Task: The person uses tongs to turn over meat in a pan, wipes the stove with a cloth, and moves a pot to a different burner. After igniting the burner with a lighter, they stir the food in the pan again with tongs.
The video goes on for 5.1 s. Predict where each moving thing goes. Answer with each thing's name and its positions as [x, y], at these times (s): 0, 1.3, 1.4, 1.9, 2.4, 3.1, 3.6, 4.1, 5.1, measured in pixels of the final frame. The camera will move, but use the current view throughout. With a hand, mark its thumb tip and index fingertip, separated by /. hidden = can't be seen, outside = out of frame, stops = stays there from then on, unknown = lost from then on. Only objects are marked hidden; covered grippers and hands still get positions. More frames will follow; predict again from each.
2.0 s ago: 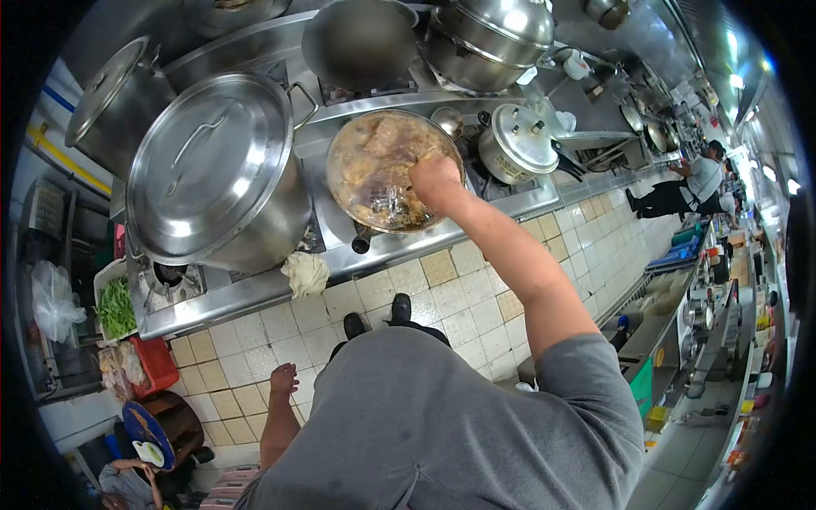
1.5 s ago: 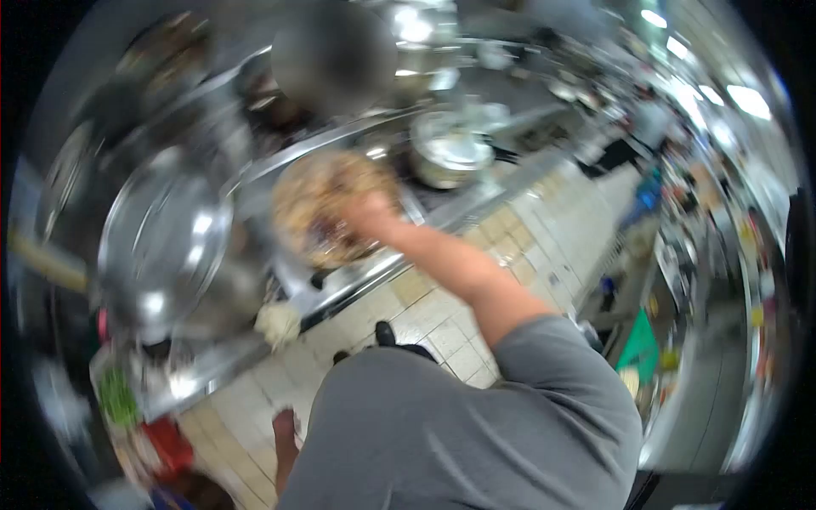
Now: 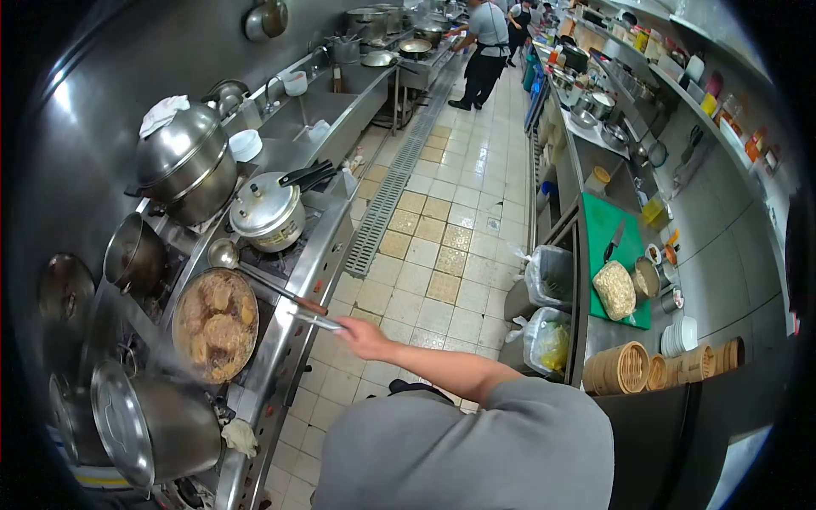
metal tongs: [319, 321] [443, 308] [445, 311] [445, 311] [458, 314] [451, 311] [455, 310] [438, 309] [453, 323]
left hand: [324, 472]/[328, 473] [349, 480]/[345, 481] [353, 482]/[349, 484] [342, 473]/[338, 473] [341, 471]/[338, 471] [347, 472]/[341, 471] [349, 471]/[345, 472] [347, 479]/[344, 481] [336, 469]/[332, 470]
right hand: [338, 329]/[336, 320] [447, 315]/[451, 318] [448, 318]/[452, 322] [449, 316]/[453, 320] [462, 318]/[466, 323] [456, 317]/[459, 321] [457, 317]/[463, 324] [441, 317]/[446, 319] [454, 329]/[463, 331]

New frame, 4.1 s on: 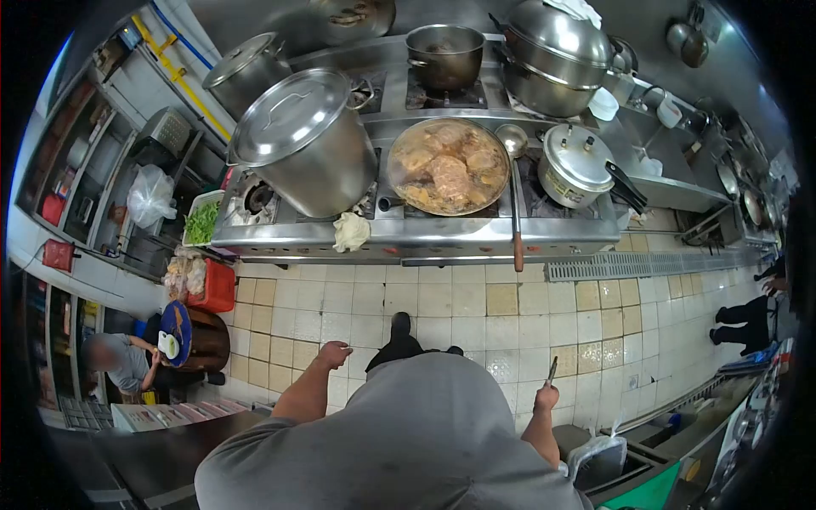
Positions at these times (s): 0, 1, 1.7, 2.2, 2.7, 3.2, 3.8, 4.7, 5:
metal tongs: [552, 372] [543, 393] [545, 373] [561, 362] [489, 226] [447, 171] [459, 146] [446, 156] [435, 158]
left hand: [353, 347]/[348, 343] [360, 334]/[357, 329] [354, 349]/[350, 344] [356, 342]/[353, 338] [347, 343]/[344, 340] [322, 330]/[321, 329] [313, 298]/[313, 304] [310, 305]/[309, 308] [307, 299]/[309, 301]
right hand: [546, 378]/[544, 383] [538, 396]/[537, 404] [541, 378]/[541, 385] [552, 369]/[545, 375] [501, 241]/[505, 230] [457, 171]/[462, 174] [469, 167]/[476, 166] [459, 165]/[464, 167] [449, 169]/[453, 173]

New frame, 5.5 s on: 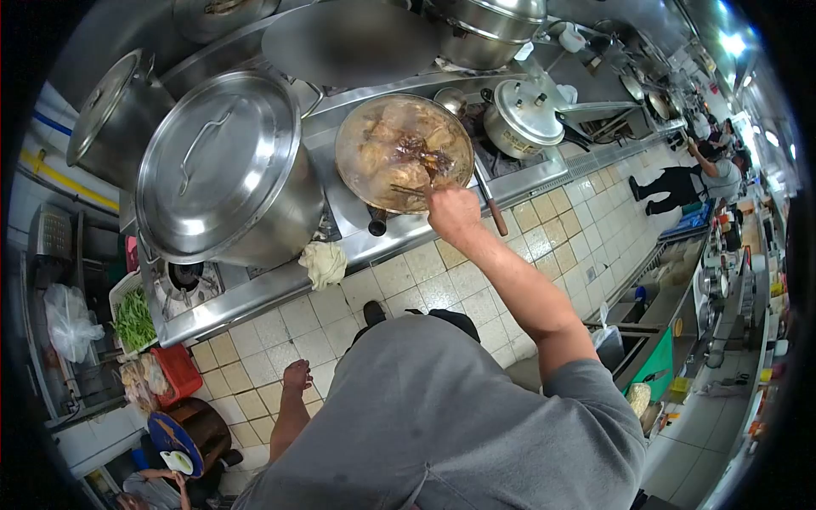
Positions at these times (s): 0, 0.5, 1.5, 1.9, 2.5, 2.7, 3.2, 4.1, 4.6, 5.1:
metal tongs: [413, 191] [440, 211] [549, 354] [585, 356] [529, 222] [526, 195] [520, 195] [607, 326] [579, 322] [566, 338]
off-white cloth: [323, 263] [323, 263] [406, 229] [469, 197] [473, 198] [476, 182] stops
left hand: [307, 358]/[306, 357] [309, 354]/[307, 351] [426, 239]/[421, 216] [490, 214]/[490, 192] [487, 205]/[484, 186] [490, 189]/[490, 170] [493, 195]/[486, 175] [478, 326]/[469, 317] [548, 295]/[544, 281] [332, 451]/[332, 452]
right hand: [438, 202]/[437, 201] [462, 224]/[460, 220] [553, 362]/[558, 363] [583, 362]/[583, 365] [526, 232]/[521, 230] [524, 218]/[519, 214] [523, 215]/[516, 213] [607, 332]/[602, 339] [581, 328]/[575, 333] [562, 343]/[557, 347]

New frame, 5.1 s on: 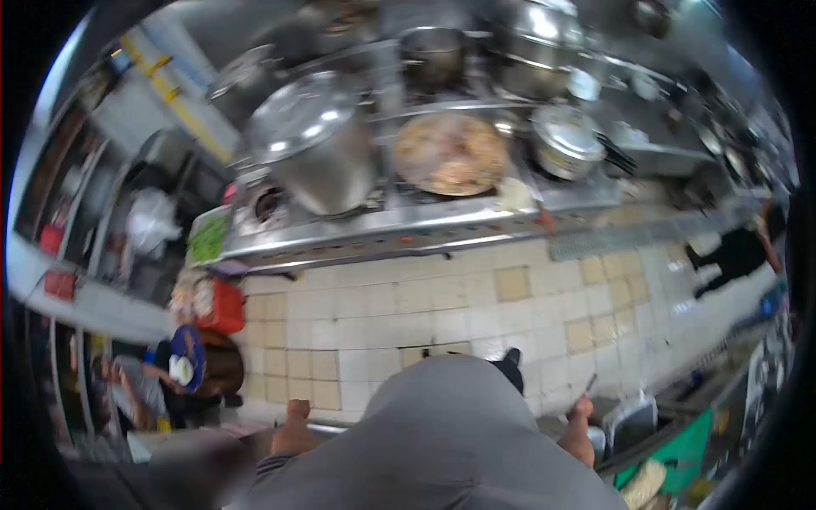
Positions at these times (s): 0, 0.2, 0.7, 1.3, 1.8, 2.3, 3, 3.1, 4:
metal tongs: [589, 388] [576, 352] [570, 321] [546, 258] [495, 176] [486, 165] [483, 147] [478, 146] [482, 156]
left hand: [308, 399]/[309, 403] [328, 396]/[324, 397] [219, 50]/[206, 18] unknown
right hand: [583, 391]/[578, 396] [568, 363]/[564, 367] [569, 330]/[570, 339] [539, 272]/[540, 274] [505, 189]/[511, 183] [498, 169]/[498, 171] [494, 150]/[499, 148] [490, 146]/[496, 146] [497, 161]/[498, 157]

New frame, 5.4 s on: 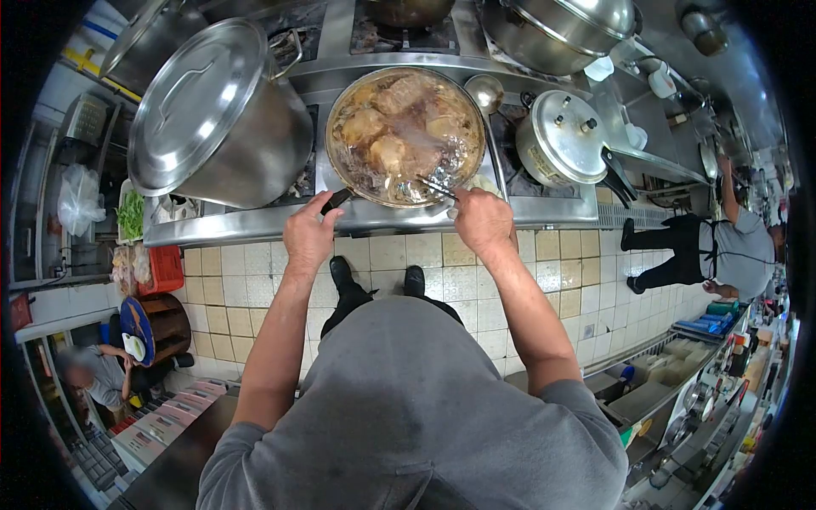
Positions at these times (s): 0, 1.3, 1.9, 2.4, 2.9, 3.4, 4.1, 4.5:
metal tongs: [439, 189] [405, 103] [437, 135] [389, 102] [406, 110] [454, 118] [450, 130] [455, 155]
right hand: [462, 204]/[462, 196] [421, 112]/[434, 112] [453, 150]/[456, 153] [403, 110]/[408, 111] [426, 117]/[433, 114] [476, 130]/[475, 120] [478, 144]/[478, 144] [483, 171]/[480, 167]

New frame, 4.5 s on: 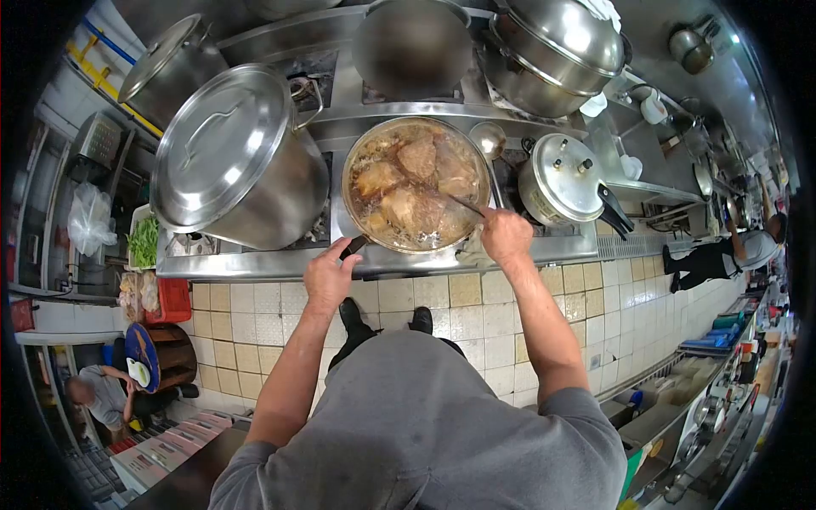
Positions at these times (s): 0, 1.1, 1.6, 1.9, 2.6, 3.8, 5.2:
metal tongs: [464, 204] [478, 193] [494, 217] [550, 294] hidden hidden hidden
left hand: [359, 254]/[348, 237] [359, 254]/[348, 237] [362, 255]/[350, 238] [367, 261]/[361, 245] [342, 312]/[331, 287] [232, 396]/[231, 393] [134, 198]/[149, 180]
right hand: [489, 218]/[487, 215] [494, 209]/[498, 196] [501, 226]/[510, 211] [546, 315]/[554, 307] [530, 503]/[521, 509] [400, 365]/[405, 365] [288, 100]/[328, 95]

